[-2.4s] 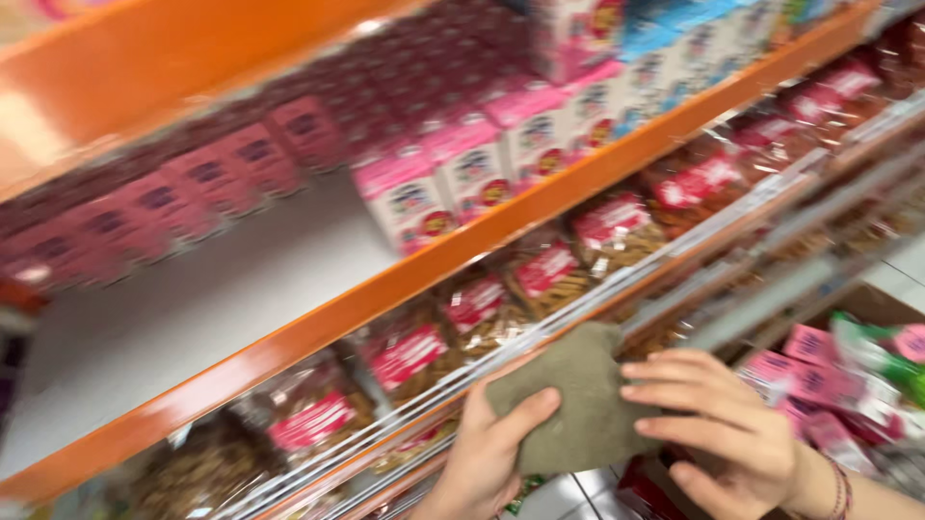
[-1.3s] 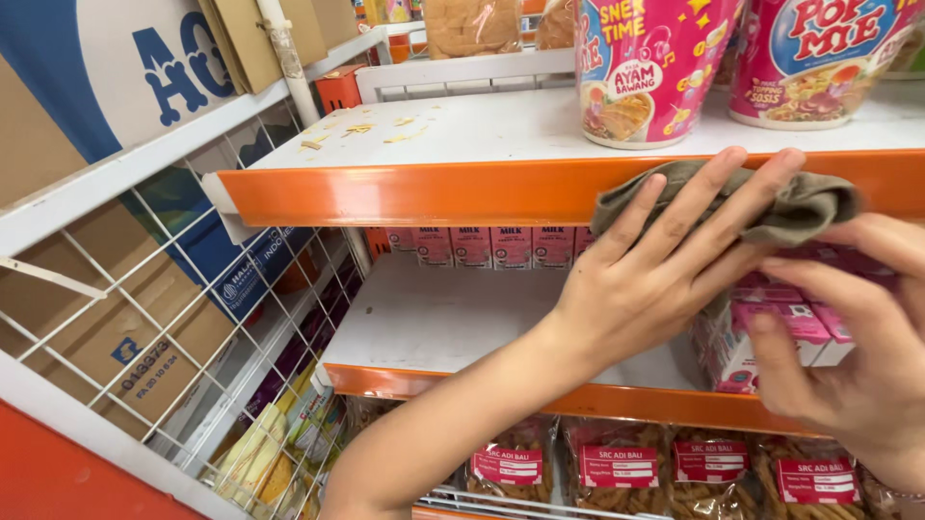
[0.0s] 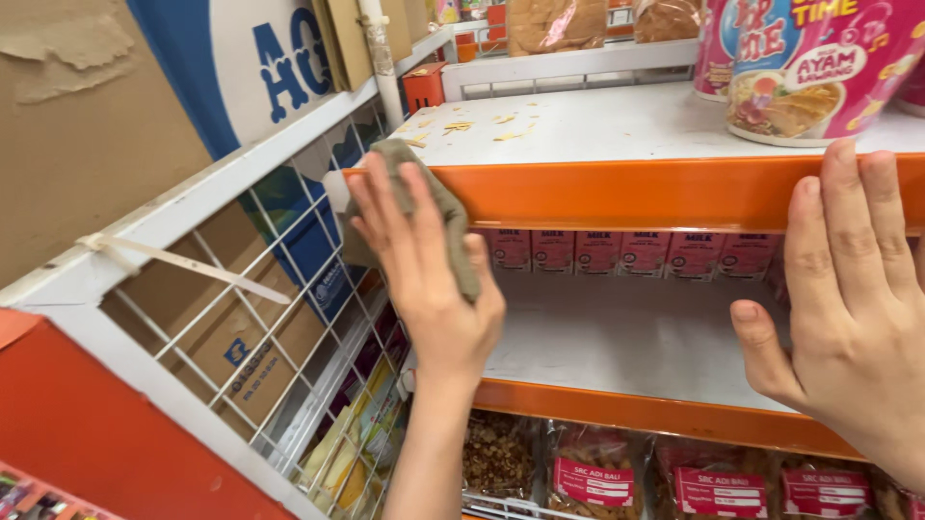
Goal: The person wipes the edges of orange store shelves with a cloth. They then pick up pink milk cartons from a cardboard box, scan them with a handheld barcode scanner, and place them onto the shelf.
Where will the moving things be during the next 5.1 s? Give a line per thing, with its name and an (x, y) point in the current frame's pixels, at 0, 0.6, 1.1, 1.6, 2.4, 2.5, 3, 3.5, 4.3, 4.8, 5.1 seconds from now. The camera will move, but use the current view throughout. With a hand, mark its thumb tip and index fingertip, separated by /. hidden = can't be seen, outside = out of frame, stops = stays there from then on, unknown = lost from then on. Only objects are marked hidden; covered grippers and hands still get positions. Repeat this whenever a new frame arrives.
olive green cloth: (412, 217) (545, 194) outside outside outside outside outside outside outside outside outside
left hand: (472, 223)/(417, 160) (604, 218)/(592, 135) outside outside unknown
right hand: (743, 288)/(808, 190) (919, 320)/outside outside outside unknown

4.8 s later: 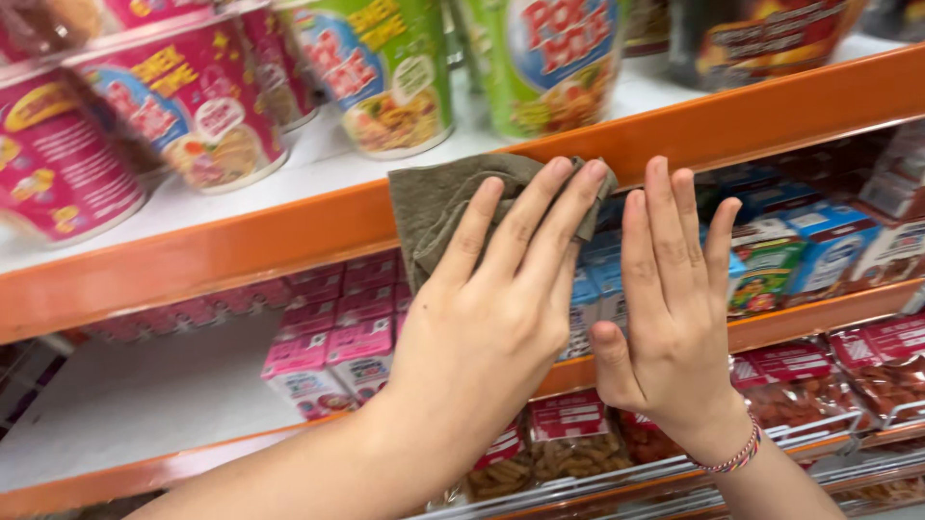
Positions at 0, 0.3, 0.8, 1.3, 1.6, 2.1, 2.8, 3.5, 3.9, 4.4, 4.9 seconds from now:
olive green cloth: (491, 217) (292, 263) outside outside outside outside (39, 511) (224, 465) (373, 405) (539, 359) (727, 343)
left hand: (538, 292)/(558, 198) (362, 314)/(365, 238) (18, 398)/outside outside outside outside outside/(62, 495) (236, 506)/(250, 462) (392, 442)/(402, 408) (565, 398)/(580, 356) (752, 389)/(768, 335)
right hand: (601, 309)/(640, 192) (399, 362)/(430, 229) (54, 449)/(87, 307) outside outside outside outside/(180, 469) outside/(255, 462) (421, 494)/(474, 414) (667, 426)/(733, 355) (861, 445)/(921, 380)

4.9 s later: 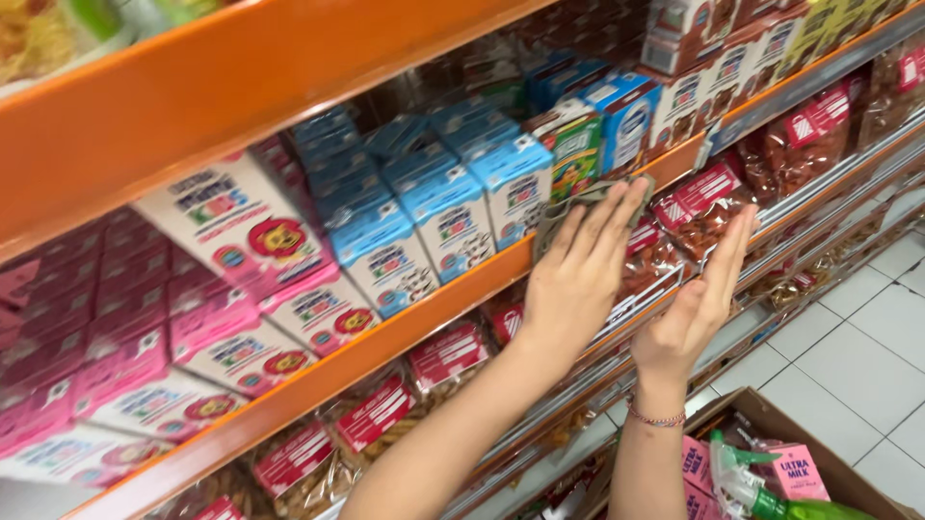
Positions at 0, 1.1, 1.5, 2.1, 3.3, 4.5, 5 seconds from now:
olive green cloth: (590, 214) (660, 190) (452, 315) outside outside (309, 459) (478, 374)
left hand: (615, 252)/(623, 197) (680, 243)/(688, 188) (492, 337)/(492, 307) (177, 503)/(151, 480) outside (312, 477)/(331, 446) (477, 394)/(492, 357)
right hand: (705, 278)/(741, 210) (712, 273)/(726, 207) (557, 344)/(569, 255) outside/(158, 490) outside (351, 504)/(359, 448) (514, 402)/(523, 356)

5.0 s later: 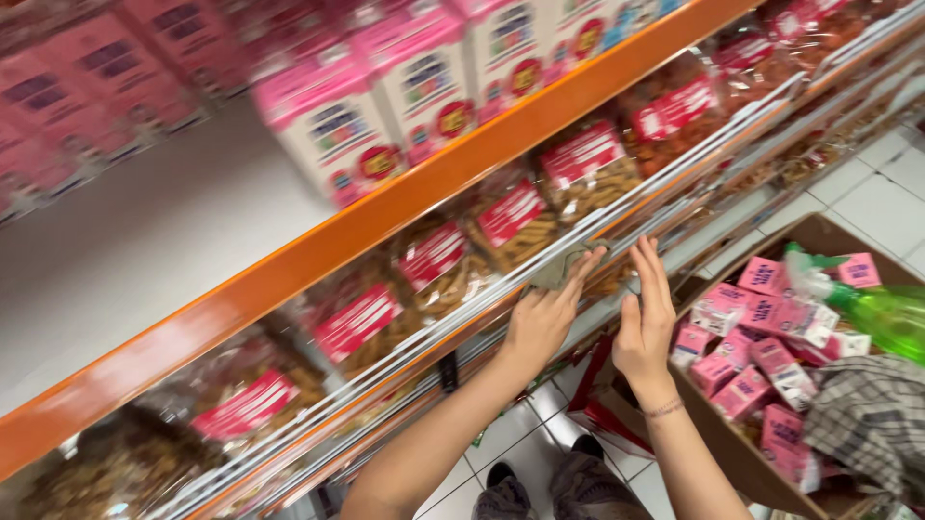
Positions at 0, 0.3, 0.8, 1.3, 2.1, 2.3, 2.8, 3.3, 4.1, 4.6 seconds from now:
olive green cloth: (567, 269) (651, 240) (714, 198) (666, 232) (440, 346) (380, 389) (261, 457) outside (569, 418) (760, 454)
left hand: (562, 289)/(586, 251) (653, 263)/(678, 224) (723, 225)/(735, 190) (671, 264)/(686, 227) (458, 352)/(457, 340) (400, 398)/(396, 397) (302, 451)/(236, 457) (132, 516)/outside (536, 447)/(530, 422) (737, 435)/(737, 415)
right hand: (628, 288)/(634, 246) (772, 247)/(778, 208) (818, 234)/(817, 202) (762, 229)/(774, 202) (478, 350)/(490, 296) (420, 400)/(416, 348) (273, 494)/(249, 448) (216, 508)/(190, 463) (581, 442)/(575, 402) (784, 485)/(826, 473)

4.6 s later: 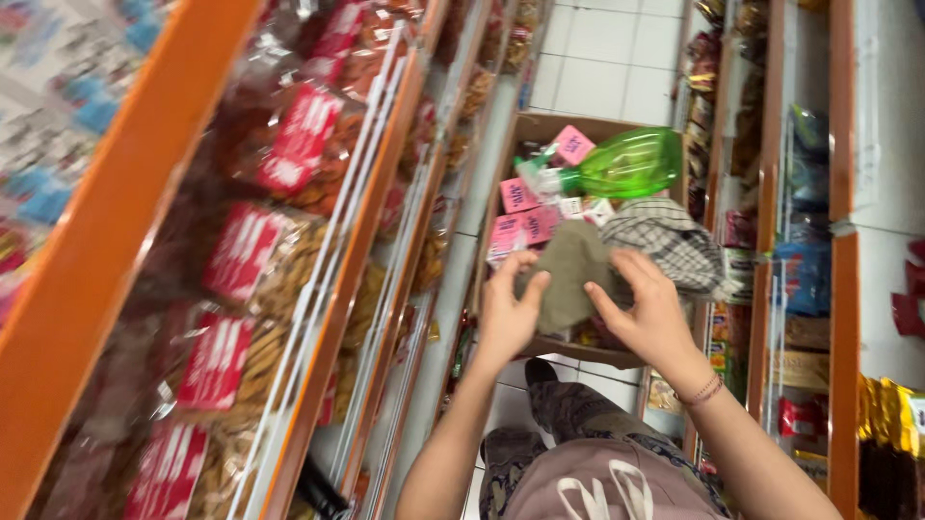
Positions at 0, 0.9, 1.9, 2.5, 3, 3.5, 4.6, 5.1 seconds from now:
olive green cloth: (569, 274) (533, 286) (533, 286) hidden hidden hidden hidden hidden
black and white checkered cloth: (668, 246) (642, 272) (13, 254) hidden outside hidden hidden hidden
left hand: (544, 275)/(536, 260) (653, 306)/(622, 225) (193, 294)/(131, 300) unknown
right hand: (589, 287)/(606, 254) (644, 264)/(645, 244) (403, 112)/(384, 52) outside outside unknown

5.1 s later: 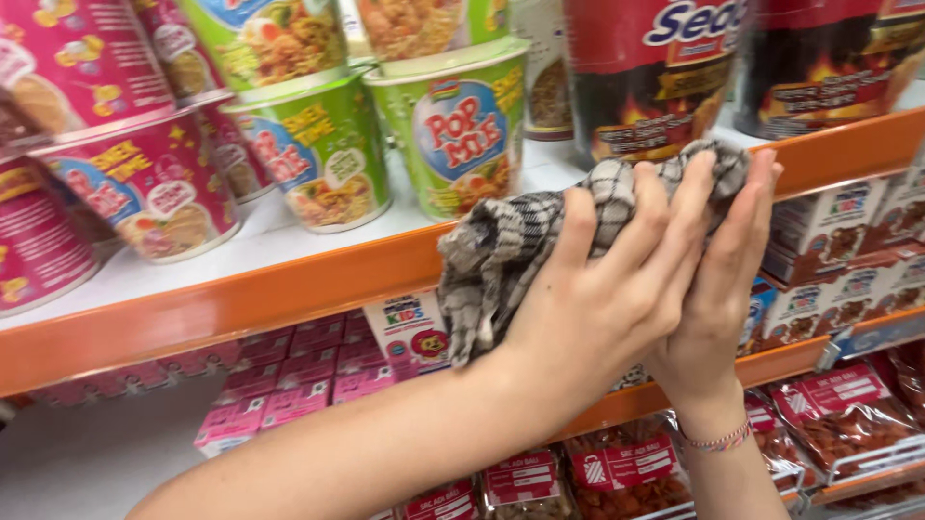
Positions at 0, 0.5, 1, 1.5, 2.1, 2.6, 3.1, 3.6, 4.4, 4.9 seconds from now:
black and white checkered cloth: (578, 231) (302, 334) (192, 395) outside outside outside outside outside outside outside
left hand: (656, 270)/(678, 180) (404, 323)/(404, 249) (290, 385)/(291, 318) outside outside outside outside outside outside outside
right hand: (633, 246)/(755, 190) (521, 276)/(547, 190) (349, 388)/(362, 297) outside/(79, 415) outside outside outside outside outside outside

